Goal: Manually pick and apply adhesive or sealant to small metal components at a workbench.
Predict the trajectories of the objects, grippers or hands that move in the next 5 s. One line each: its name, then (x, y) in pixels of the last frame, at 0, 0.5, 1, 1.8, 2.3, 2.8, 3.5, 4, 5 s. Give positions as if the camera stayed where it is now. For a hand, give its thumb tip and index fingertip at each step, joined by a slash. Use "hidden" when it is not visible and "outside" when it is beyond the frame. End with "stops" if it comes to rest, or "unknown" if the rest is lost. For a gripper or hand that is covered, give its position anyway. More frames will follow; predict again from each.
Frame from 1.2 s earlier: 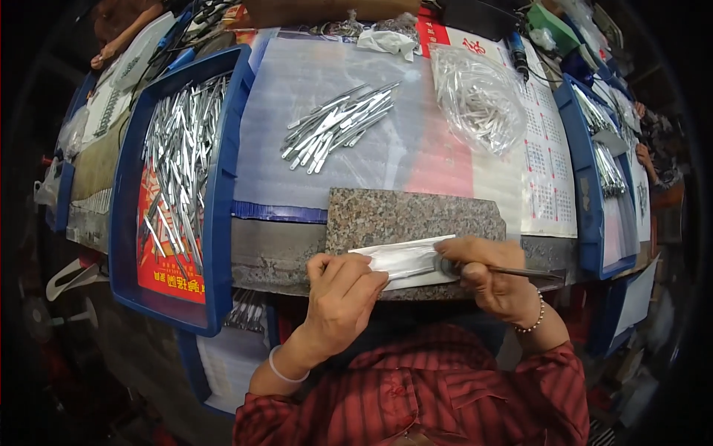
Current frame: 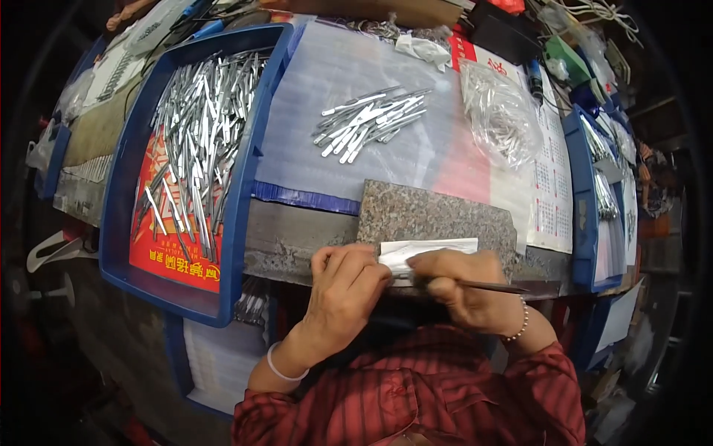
thin dark hand tool: (477, 284) (510, 285) (508, 284) (467, 304) (459, 294) (429, 300) (426, 321) (443, 331) (472, 313)
slim silver metal strip: (403, 277) (422, 279) (432, 308) (404, 329) (399, 330) (323, 338) hidden hidden hidden
left hand: (382, 283)/(386, 275) (381, 282)/(386, 276) (377, 312)/(383, 308) (371, 337)/(378, 324) (365, 341)/(373, 339) (298, 356)/(302, 351) (295, 320)/(294, 308) (372, 91)/(364, 89) (365, 94)/(359, 92)
right hand: (424, 292)/(425, 277) (473, 282)/(464, 271) (482, 297)/(472, 289) (436, 317)/(424, 309) (438, 306)/(418, 303) (409, 318)/(394, 302) (410, 336)/(399, 328) (434, 346)/(426, 338) (455, 329)/(447, 322)

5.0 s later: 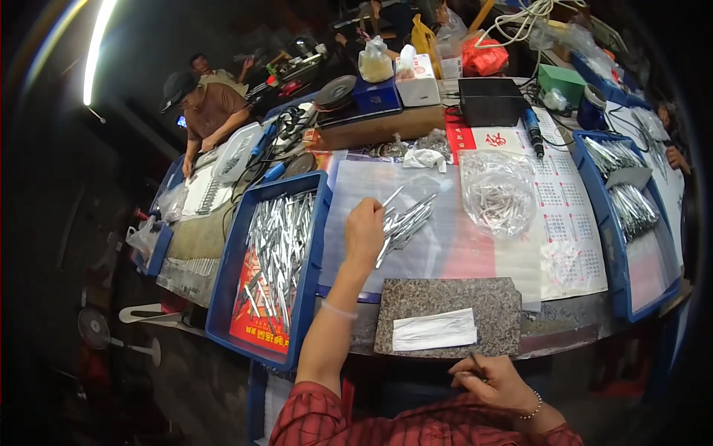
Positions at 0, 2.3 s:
thin dark hand tool: (478, 367) (493, 189)
slim silver metal strip: (391, 198) (417, 405)
left hand: (385, 213)/(382, 212) (420, 390)/(424, 388)
right hand: (460, 380)/(455, 375) (509, 202)/(509, 196)

